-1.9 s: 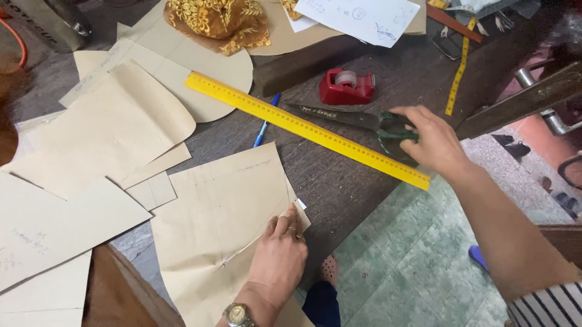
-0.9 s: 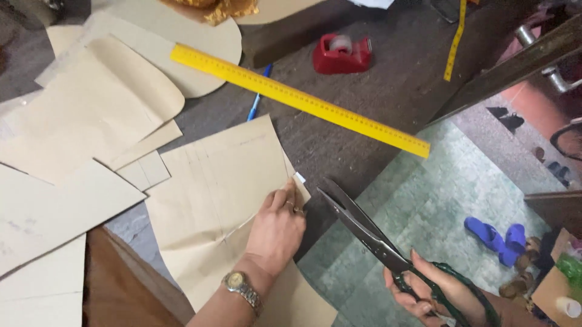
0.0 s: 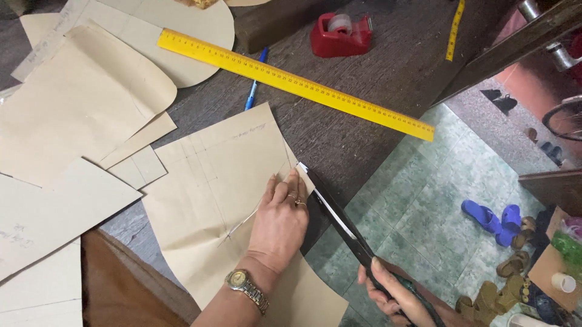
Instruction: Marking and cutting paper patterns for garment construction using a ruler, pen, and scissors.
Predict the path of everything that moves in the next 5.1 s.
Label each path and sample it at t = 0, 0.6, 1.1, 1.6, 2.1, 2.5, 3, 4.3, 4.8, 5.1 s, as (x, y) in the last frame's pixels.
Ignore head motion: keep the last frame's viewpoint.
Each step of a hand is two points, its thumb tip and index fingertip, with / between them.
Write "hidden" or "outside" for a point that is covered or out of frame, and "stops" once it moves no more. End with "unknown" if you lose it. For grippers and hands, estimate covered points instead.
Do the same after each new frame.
green-handled tailor's scissors: (366, 254) (361, 249) (364, 249) (364, 249) (367, 248) (362, 245) (363, 246) (361, 247) (356, 246) (357, 244)
right hand: (372, 261)/(357, 282) (406, 307)/(369, 257) (392, 290)/(369, 258) (355, 262)/(363, 274) (370, 269)/(357, 265) (392, 282)/(364, 263) (354, 253)/(362, 279) (347, 257)/(356, 273) (360, 304)/(345, 263) (342, 246)/(338, 261)

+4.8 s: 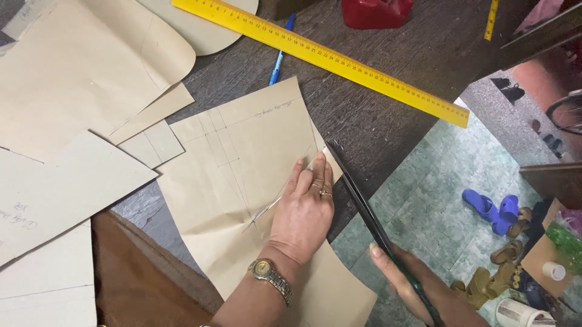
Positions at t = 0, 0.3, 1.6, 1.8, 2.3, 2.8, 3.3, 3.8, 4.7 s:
green-handled tailor's scissors: (382, 238) (380, 235) (374, 228) (372, 228) (369, 225) (435, 169) (458, 93) (409, 38) (428, 33)
brown paper bodice pattern with dart: (255, 205) (254, 205) (254, 205) (254, 205) (252, 206) (249, 208) (253, 201) (264, 212) (261, 215)
left hand: (320, 190)/(329, 165) (319, 187)/(330, 164) (319, 189)/(330, 164) (319, 188)/(329, 162) (317, 188)/(329, 165) (316, 195)/(327, 166) (334, 182)/(331, 161) (336, 182)/(334, 155) (334, 186)/(332, 165)
right hand: (388, 300)/(368, 255) (364, 237)/(358, 251) (357, 230)/(368, 254) (357, 234)/(372, 256) (357, 237)/(369, 261) (414, 178)/(429, 202) (429, 121)/(449, 118) (422, 65)/(415, 33) (329, 131)/(329, 128)

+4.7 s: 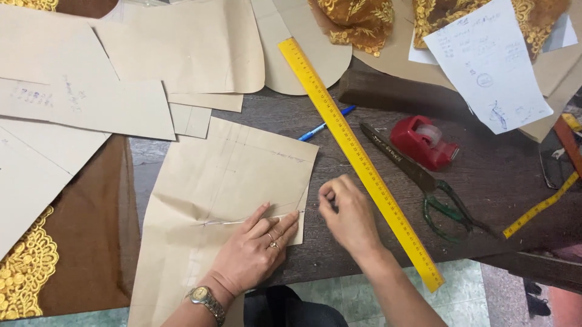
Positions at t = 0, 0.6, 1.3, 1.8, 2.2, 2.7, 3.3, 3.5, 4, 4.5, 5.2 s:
brown paper bodice pattern with dart: (216, 218) (215, 218) (216, 221) (240, 226) (259, 221) (234, 233) (245, 245) (248, 247) (250, 244) (253, 238) (248, 254)
blue ballpoint pen: (323, 125) (323, 125) (323, 125) (323, 125) (323, 125) (323, 125) (323, 125) (323, 125) (323, 125) (323, 125) (345, 170)
left hand: (287, 243)/(297, 225) (286, 243)/(297, 224) (262, 270)/(275, 247) (167, 208)/(123, 184) (214, 222)/(222, 218) (173, 247)/(171, 240) (232, 229)/(250, 196) (258, 228)/(262, 190) (259, 221)/(259, 183) (264, 221)/(281, 195) (267, 223)/(285, 193)
right hand: (320, 199)/(321, 197) (308, 204)/(315, 196) (312, 176)/(320, 168) (306, 168)/(312, 167) (375, 143)/(352, 156) (306, 198)/(326, 206) (283, 210)/(290, 183) (265, 226)/(267, 200) (316, 213)/(314, 186) (337, 141)/(325, 119) (342, 169)/(330, 161)

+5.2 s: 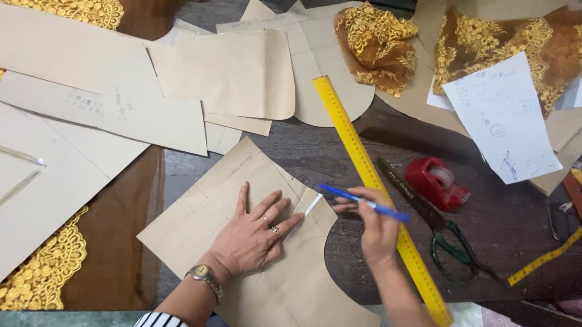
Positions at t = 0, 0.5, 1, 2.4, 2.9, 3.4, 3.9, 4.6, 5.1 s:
brown paper bodice pattern with dart: (264, 271) (264, 270) (263, 272) (260, 271) (260, 271) (257, 273) (257, 272) (258, 271) (260, 251)
blue ballpoint pen: (364, 203) (357, 209) (364, 214) (362, 213) (362, 214) (348, 206) (351, 203) (352, 202) (368, 203)
left hand: (284, 243)/(303, 217) (284, 244)/(308, 215) (284, 244)/(308, 215) (283, 244)/(305, 216) (283, 241)/(292, 214) (282, 240)/(290, 215) (284, 240)/(291, 214) (285, 239)/(292, 215) (261, 283)/(255, 269)
right hand: (361, 201)/(350, 192) (343, 204)/(335, 189) (338, 208)/(340, 203) (335, 207)/(337, 204) (336, 208)/(337, 203) (323, 203)/(323, 199) (324, 199)/(326, 195) (327, 197)/(327, 195) (344, 191)/(344, 181)

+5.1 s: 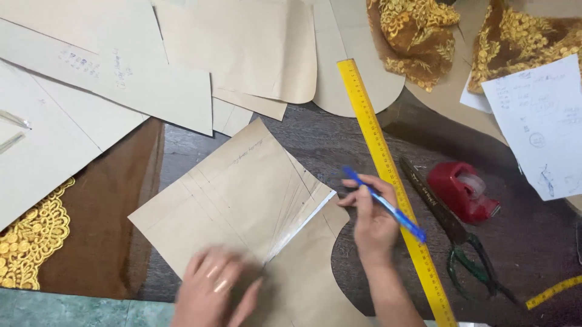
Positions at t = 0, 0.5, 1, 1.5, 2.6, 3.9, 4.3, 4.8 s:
brown paper bodice pattern with dart: (259, 245) (267, 237) (244, 221) stops
blue ballpoint pen: (385, 204) (414, 220) (431, 219) (303, 242) (370, 228) stops
yellow ruler: (397, 195) (402, 198) (411, 189) (237, 242) stops
left hand: (257, 281)/(251, 265) (247, 307)/(241, 287) (178, 254)/(165, 216) (212, 247)/(235, 219) (227, 255)/(234, 239) (229, 263)/(237, 237) stops
right hand: (359, 189)/(360, 178) (402, 230)/(406, 205) (419, 215)/(423, 210) (302, 243)/(284, 232) (338, 235)/(350, 219) (344, 229)/(351, 216) stops

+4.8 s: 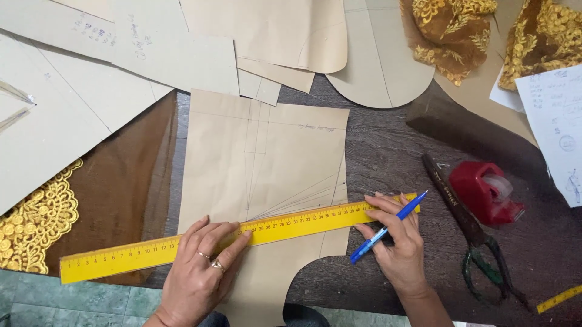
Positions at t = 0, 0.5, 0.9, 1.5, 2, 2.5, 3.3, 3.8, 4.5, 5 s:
blue ballpoint pen: (389, 227) (389, 226) (391, 227) (398, 204) (390, 202) (385, 196) (310, 198) (405, 227) (383, 247) (451, 228)
yellow ruler: (246, 234) (245, 234) (247, 235) (245, 235) (245, 236) (246, 235) (250, 235) (245, 238) (278, 191) (415, 173)
left hand: (239, 255)/(249, 233) (249, 264)/(258, 242) (301, 276)/(324, 230) (309, 265)/(322, 228) (308, 265)/(323, 230) (311, 265)/(325, 231) (309, 264)/(322, 238) (291, 259)/(301, 227) (280, 204)/(282, 186) (302, 233)/(312, 196)
right hand: (358, 228)/(368, 214) (358, 228)/(368, 215) (359, 228)/(370, 216) (370, 203)/(356, 202) (359, 205)/(352, 203) (355, 201)/(348, 203) (283, 211)/(281, 211) (380, 216)/(368, 202) (352, 239)/(369, 212) (426, 217)/(455, 194)

